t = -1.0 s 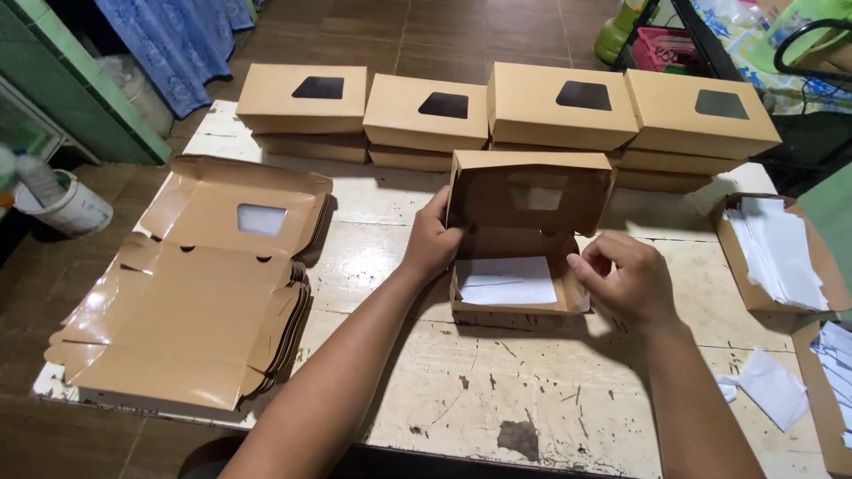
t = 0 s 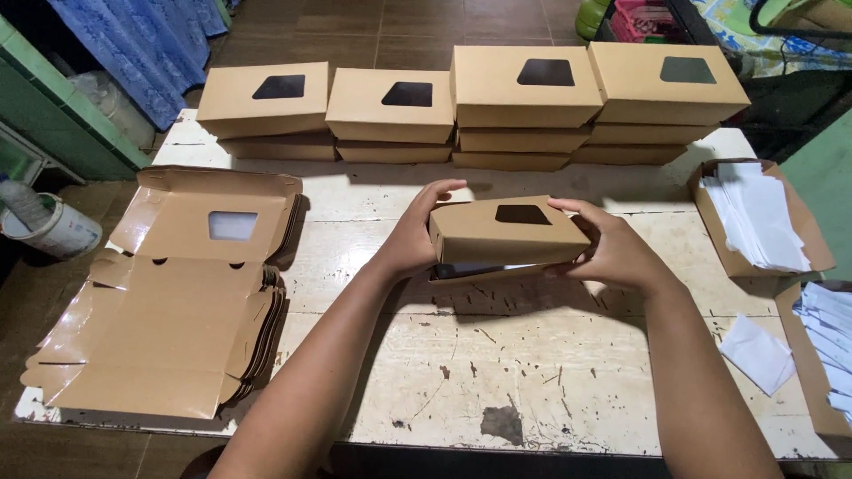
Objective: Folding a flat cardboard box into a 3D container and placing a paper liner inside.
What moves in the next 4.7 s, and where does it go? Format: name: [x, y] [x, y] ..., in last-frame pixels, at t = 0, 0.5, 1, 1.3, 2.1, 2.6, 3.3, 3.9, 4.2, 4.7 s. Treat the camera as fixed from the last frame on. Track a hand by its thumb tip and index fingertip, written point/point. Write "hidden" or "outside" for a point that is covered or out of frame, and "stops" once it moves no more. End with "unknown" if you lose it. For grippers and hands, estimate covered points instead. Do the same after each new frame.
brown cardboard box with window: [507, 239] [512, 240] [532, 221] [532, 223] [520, 211] [514, 212] [539, 225] [540, 228] stops
left hand: [473, 253]/[464, 185] [482, 267]/[463, 167] [470, 256]/[459, 227] [470, 262]/[470, 249] [479, 255]/[460, 185] [460, 237]/[438, 155] [473, 245]/[454, 160] [475, 255]/[470, 177] [469, 252]/[472, 179] [468, 249]/[473, 177]
right hand: [555, 277]/[547, 197] [542, 283]/[525, 224] [558, 265]/[555, 213] [555, 269]/[552, 210] [561, 273]/[543, 208] [564, 269]/[540, 215] [533, 270]/[531, 223] [522, 279]/[525, 228] [498, 272]/[506, 213] [504, 266]/[508, 214]

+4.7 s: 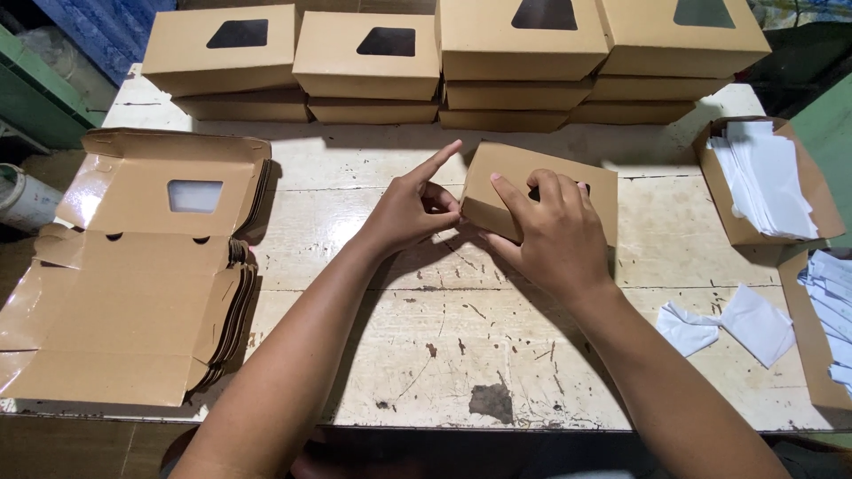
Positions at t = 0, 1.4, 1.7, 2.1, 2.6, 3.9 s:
brown cardboard box with window: [538, 197] [509, 198] [512, 195] [500, 211] [490, 226] [365, 22]
left hand: [455, 220]/[460, 140] [464, 199]/[447, 140] [455, 195]/[448, 132] [446, 187]/[452, 157] [438, 196]/[444, 177] [395, 150]/[423, 149]
right hand: [493, 237]/[498, 181] [526, 205]/[524, 175] [547, 190]/[577, 131] [538, 190]/[557, 167] [499, 238]/[524, 172] [386, 64]/outside

